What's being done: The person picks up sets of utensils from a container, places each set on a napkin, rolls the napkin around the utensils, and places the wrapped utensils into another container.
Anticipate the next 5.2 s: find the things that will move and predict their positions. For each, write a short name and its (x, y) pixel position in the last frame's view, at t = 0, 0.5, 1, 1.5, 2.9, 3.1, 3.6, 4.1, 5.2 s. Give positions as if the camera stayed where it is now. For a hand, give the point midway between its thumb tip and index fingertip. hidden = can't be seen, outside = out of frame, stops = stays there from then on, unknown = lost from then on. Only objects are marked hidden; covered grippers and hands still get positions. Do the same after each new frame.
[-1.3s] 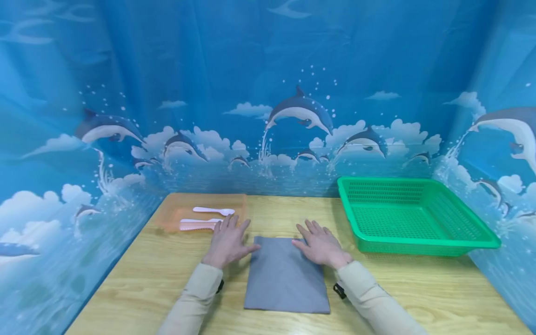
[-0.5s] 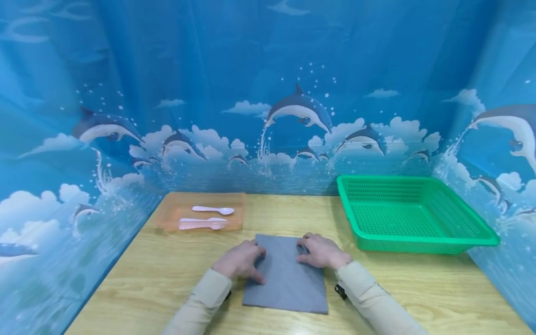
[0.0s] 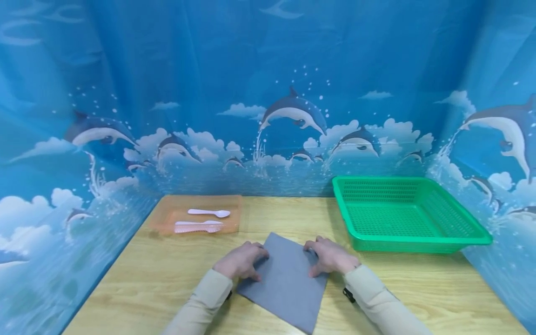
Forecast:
left hand: (263, 270) (264, 265) (265, 265) (264, 263) (224, 237) (208, 229) (186, 226) (191, 224) (194, 224)
right hand: (306, 264) (312, 269) (306, 266) (308, 266) (264, 241) (254, 238) (235, 233) (221, 226) (220, 231)

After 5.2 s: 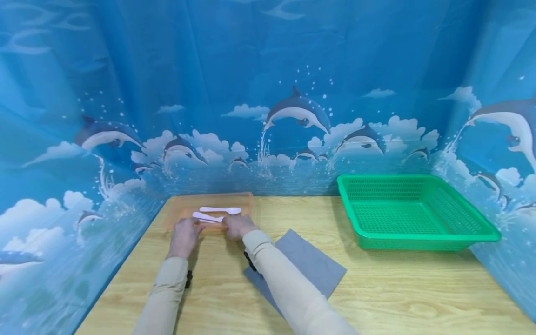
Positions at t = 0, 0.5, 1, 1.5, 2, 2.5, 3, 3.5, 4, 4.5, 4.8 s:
white plastic fork: (211, 223) (211, 222) (212, 221) (215, 220) (225, 212) (248, 202) (281, 213) (290, 225) (294, 239) (293, 245) (292, 246)
left hand: (200, 224) (200, 224) (201, 224) (201, 224) (200, 223) (212, 218) (239, 222) (266, 243) (276, 269) stops
right hand: (226, 230) (220, 223) (221, 221) (219, 218) (232, 203) (258, 193) (276, 196) (286, 207) (291, 225) (290, 232) (289, 232)

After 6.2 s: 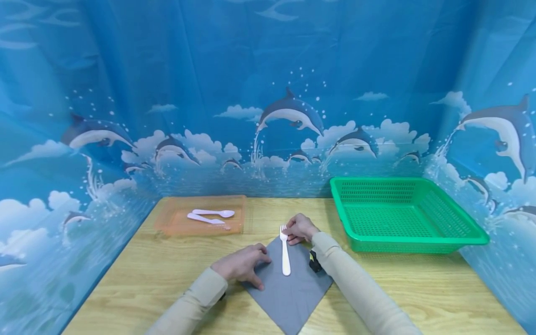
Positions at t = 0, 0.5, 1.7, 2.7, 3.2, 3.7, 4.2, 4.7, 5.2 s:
left hand: (268, 276) (268, 276) (267, 273) (241, 246) (209, 226) (200, 225) (200, 227) stops
right hand: (283, 232) (284, 231) (284, 223) (239, 219) (220, 221) (218, 227) (221, 233) stops

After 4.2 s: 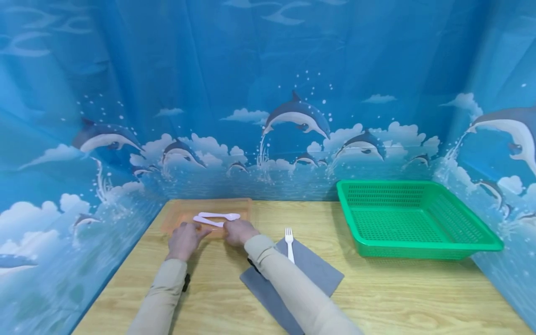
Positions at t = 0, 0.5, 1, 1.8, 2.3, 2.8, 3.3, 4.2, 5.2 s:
white plastic knife: (214, 222) (213, 223) (214, 226) (215, 221) (216, 220) (219, 215) (236, 204) (275, 206) (278, 244)
left hand: (206, 230) (205, 233) (206, 233) (206, 233) (206, 231) (205, 230) (206, 224) (250, 240) (262, 282)
right hand: (227, 235) (225, 237) (225, 237) (225, 237) (219, 232) (224, 218) (243, 198) (283, 188) (274, 224)

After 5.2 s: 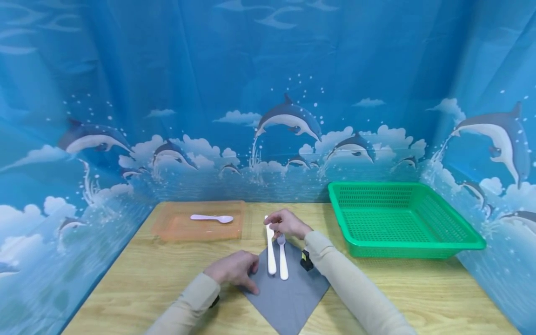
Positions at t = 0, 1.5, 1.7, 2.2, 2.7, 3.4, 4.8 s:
left hand: (255, 284) (255, 285) (255, 284) (255, 284) (256, 284) (257, 276) (207, 228)
right hand: (267, 226) (270, 241) (271, 239) (268, 243) (266, 242) (261, 231) (223, 228)

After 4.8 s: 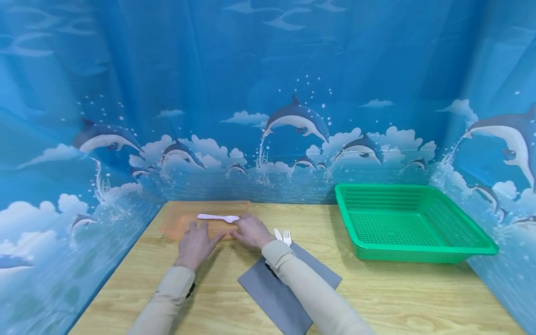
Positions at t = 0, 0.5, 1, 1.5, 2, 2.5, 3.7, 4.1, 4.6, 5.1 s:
white plastic spoon: (219, 217) (219, 217) (218, 217) (221, 221) (220, 222) (220, 230) (231, 214) (259, 220) (292, 241) (302, 248)
left hand: (214, 228) (210, 231) (209, 234) (209, 235) (209, 234) (208, 235) (208, 233) (209, 231) (214, 226) (249, 244)
right hand: (230, 228) (231, 234) (224, 232) (229, 238) (226, 239) (224, 244) (245, 203) (266, 202) (287, 220) (298, 226)

